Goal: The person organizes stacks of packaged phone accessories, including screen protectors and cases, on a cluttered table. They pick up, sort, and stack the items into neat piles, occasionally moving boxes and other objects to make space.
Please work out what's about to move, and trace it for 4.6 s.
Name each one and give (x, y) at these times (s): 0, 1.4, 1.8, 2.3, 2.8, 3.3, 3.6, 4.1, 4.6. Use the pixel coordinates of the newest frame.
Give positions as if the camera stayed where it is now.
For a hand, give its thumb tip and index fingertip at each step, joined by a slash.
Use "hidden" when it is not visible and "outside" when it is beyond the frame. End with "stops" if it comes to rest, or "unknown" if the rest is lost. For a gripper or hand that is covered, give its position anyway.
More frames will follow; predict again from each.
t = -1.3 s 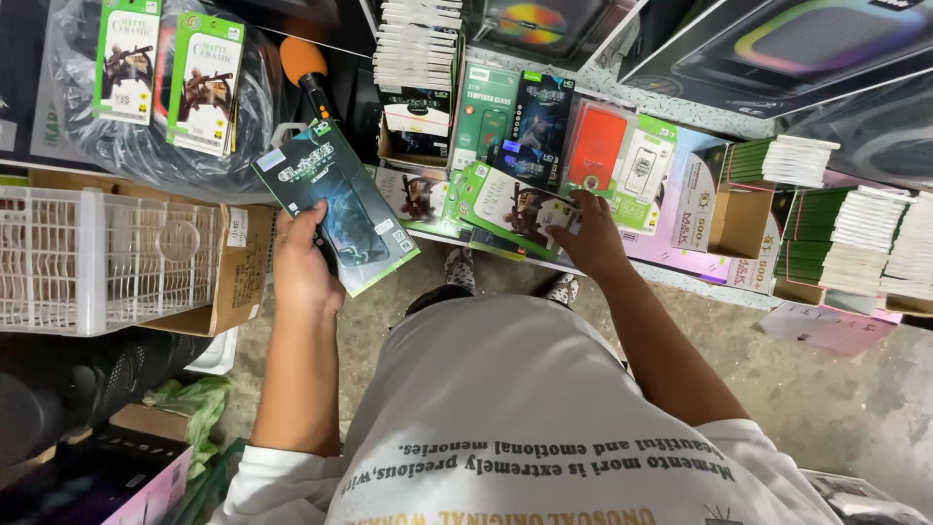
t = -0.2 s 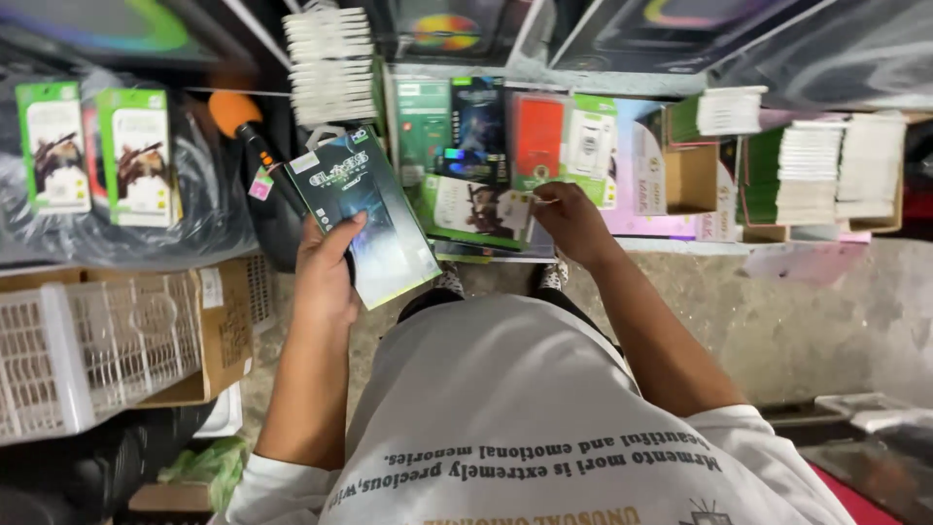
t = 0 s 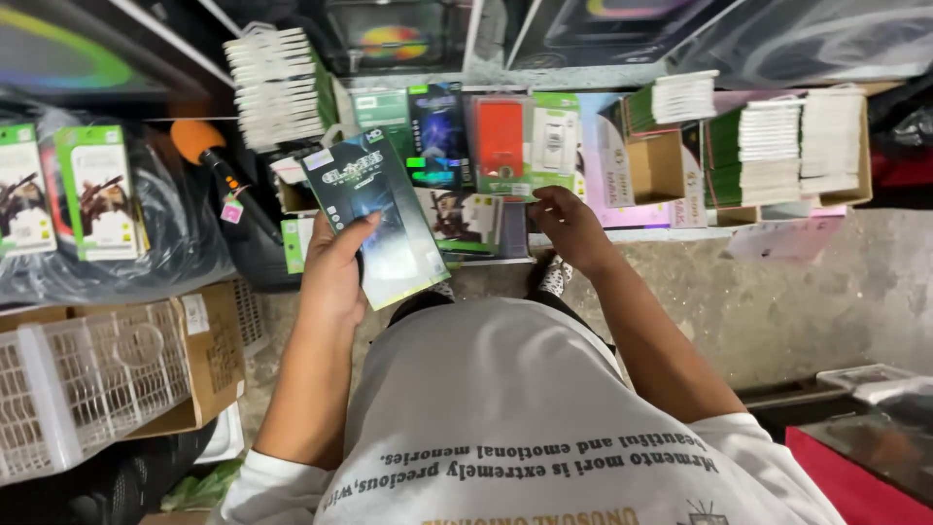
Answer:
stack of dark glass screen protector packs: (373, 219) (717, 182) (726, 183) (775, 166) (760, 160) (720, 163) (682, 185) (594, 198) (550, 197)
left hand: (373, 220)/(363, 193) (717, 180)/(692, 166) (727, 183)/(698, 168) (783, 172)/(756, 151) (768, 168)/(734, 127) (667, 204)/(704, 136) (626, 226)/(680, 173) (553, 244)/(572, 197) (550, 214)/(530, 165)
right hand: (535, 215)/(535, 198) (816, 178)/(811, 166) (779, 172)/(775, 172) (838, 139)/(845, 131) (931, 108)/outside (794, 187)/(793, 119) (676, 237)/(668, 146) (631, 245)/(590, 165) (582, 194)/(565, 170)

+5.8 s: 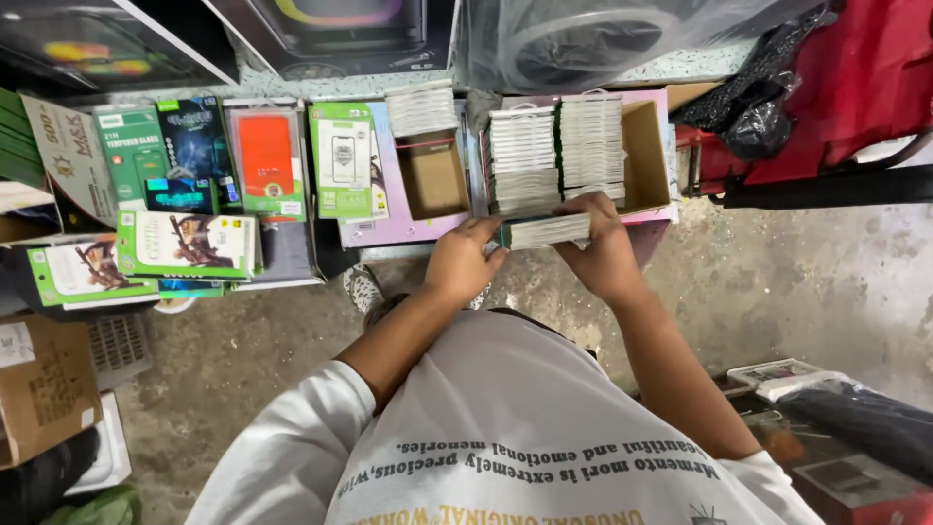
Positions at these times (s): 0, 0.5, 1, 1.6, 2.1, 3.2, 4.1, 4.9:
thin rubber band: hidden hidden hidden hidden hidden (547, 131) (340, 150) hidden
left hand: (503, 251)/(500, 218) (514, 244)/(504, 226) (514, 247)/(498, 240) (517, 247)/(510, 230) (559, 230)/(551, 205) (349, 182)/(352, 166) (76, 244)/(76, 237) (119, 281)/(122, 282)
right hand: (554, 240)/(559, 213) (564, 235)/(573, 211) (550, 242)/(587, 192) (666, 155)/(666, 148) (602, 141)/(602, 134) (564, 101)/(573, 97) (366, 177)/(369, 175) (226, 219)/(241, 205)

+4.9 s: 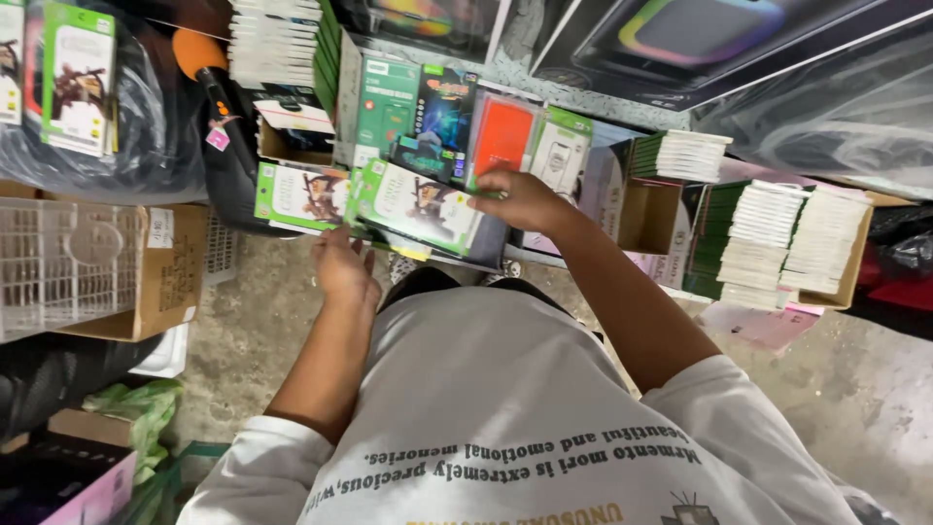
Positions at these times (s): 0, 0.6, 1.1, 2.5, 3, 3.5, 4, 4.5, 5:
thick stack of green Matte Ceramic packs: (417, 206) (414, 214) (425, 198) (497, 153) (487, 147) stops
dark glass protector packs with white sticker: hidden hidden (393, 238) (419, 203) (419, 190) (393, 211) (411, 207) (306, 173) (183, 183)
small bunch of green Matte Ceramic packs: hidden hidden hidden (156, 173) (156, 173) (156, 173) (156, 173) (156, 173) (231, 186)
left hand: (343, 225)/(336, 225) (367, 210)/(365, 210) (377, 187)/(378, 186) (377, 238)/(375, 242) (379, 226)/(383, 221) (379, 220)/(369, 174) (390, 224)/(385, 184) (297, 191)/(298, 173) (174, 200)/(168, 183)
right hand: (473, 203)/(477, 190) (452, 224)/(458, 203) (463, 217)/(466, 201) (515, 189)/(530, 181) (454, 217)/(449, 209) (409, 223)/(404, 201) (418, 226)/(415, 209) (410, 199)/(406, 181) (423, 231)/(437, 180)

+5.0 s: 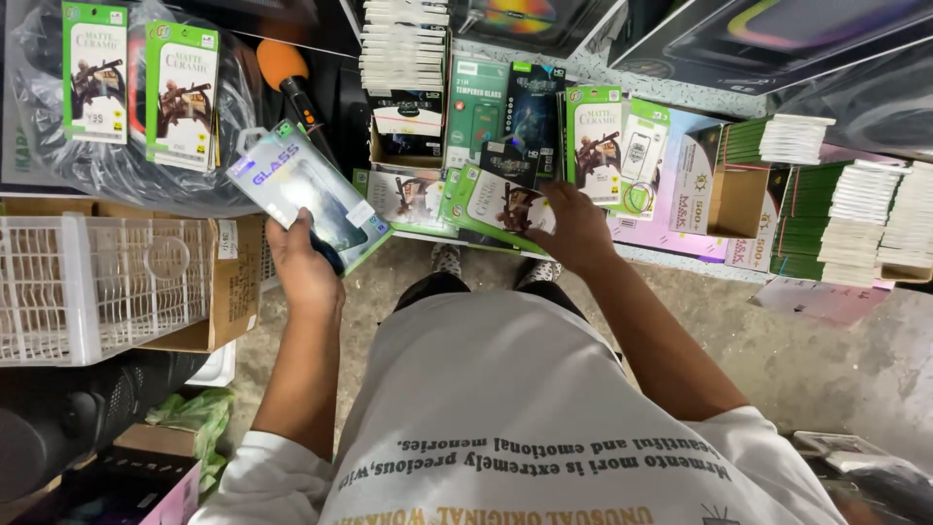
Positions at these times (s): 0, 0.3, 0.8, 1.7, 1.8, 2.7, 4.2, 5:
dark glass protector packs with white sticker: (311, 197) (313, 210) (348, 231) (365, 224) (377, 225) (387, 225) (391, 216) (436, 206)
small bunch of green Matte Ceramic packs: (501, 209) (491, 207) (494, 215) (513, 203) (519, 198) (652, 173) (510, 212) (572, 214)
left hand: (303, 214)/(294, 198) (302, 227)/(297, 211) (336, 243)/(336, 232) (353, 238)/(356, 228) (365, 237)/(366, 227) (374, 237)/(375, 225) (379, 226)/(380, 216) (421, 214)/(424, 202)
right hand: (531, 234)/(545, 183) (521, 243)/(536, 184) (535, 219)/(543, 197) (543, 228)/(541, 222) (542, 227)/(539, 217) (649, 211)/(657, 207) (522, 238)/(520, 234) (566, 232)/(570, 223)

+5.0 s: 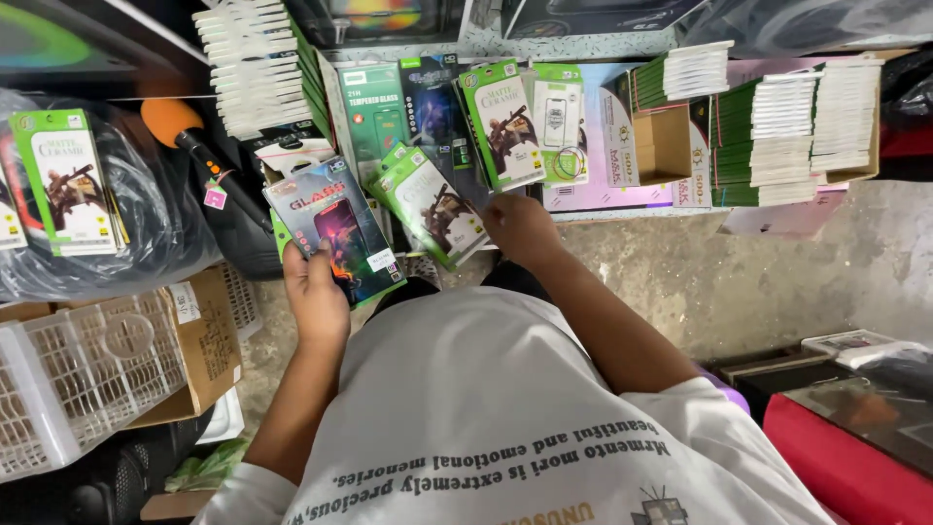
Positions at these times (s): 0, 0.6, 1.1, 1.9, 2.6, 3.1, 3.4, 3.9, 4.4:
thick stack of green Matte Ceramic packs: (503, 125) (503, 125) (502, 132) (516, 120) (552, 89) (509, 116) (506, 120) (506, 118) (495, 119)
dark glass protector packs with white sticker: (335, 232) (390, 207) (397, 218) (405, 214) (412, 210) (405, 207) (399, 210) (396, 212) (391, 210)
left hand: (322, 244)/(322, 231) (374, 216)/(378, 203) (382, 224)/(387, 219) (390, 221)/(394, 217) (398, 214)/(402, 210) (388, 212)/(394, 210) (382, 215)/(387, 215) (379, 216)/(385, 212) (375, 216)/(379, 210)
right hand: (487, 219)/(490, 209) (561, 155)/(554, 152) (515, 174)/(536, 175) (541, 151)/(560, 160) (582, 121)/(581, 132) (531, 154)/(553, 167) (549, 124)/(553, 150) (519, 159)/(543, 147) (513, 165)/(541, 150)

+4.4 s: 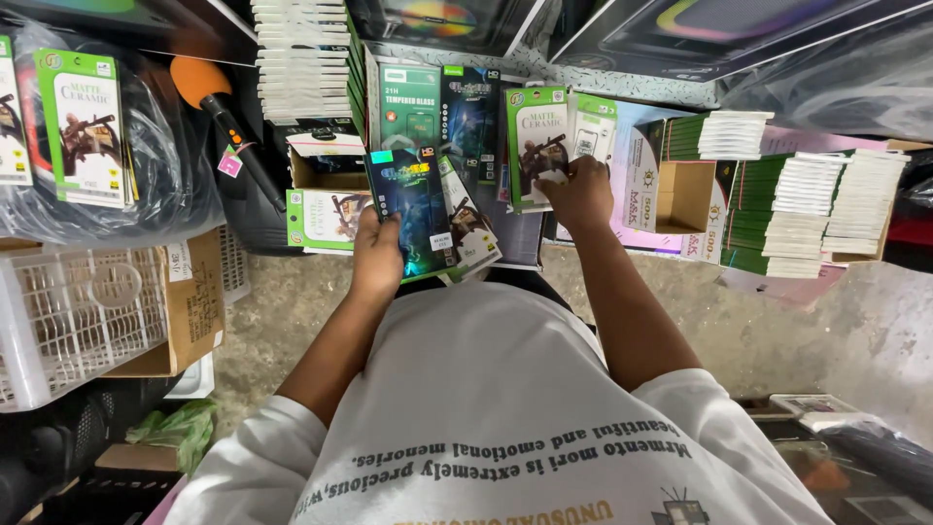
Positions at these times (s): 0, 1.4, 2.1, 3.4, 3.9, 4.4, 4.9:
thick stack of green Matte Ceramic packs: (538, 147) (485, 176) stops
dark glass protector packs with white sticker: (413, 213) (374, 226) (394, 218) (423, 233) (428, 231) (433, 230) (407, 236)
dark glass protector pack with green label: (469, 114) (461, 113) (457, 121) (427, 225) (430, 225) (435, 229) (409, 236)
left hand: (396, 217)/(401, 211) (368, 233)/(373, 223) (388, 215)/(390, 216) (408, 242)/(402, 214) (425, 234)/(418, 222) (418, 233)/(413, 195) (411, 216)/(399, 195)
right hand: (538, 187)/(567, 177) (479, 88)/(498, 65) (536, 65)/(544, 74) (443, 238)/(444, 203) (453, 241)/(454, 238) (440, 249)/(440, 260) (491, 207)/(479, 209)

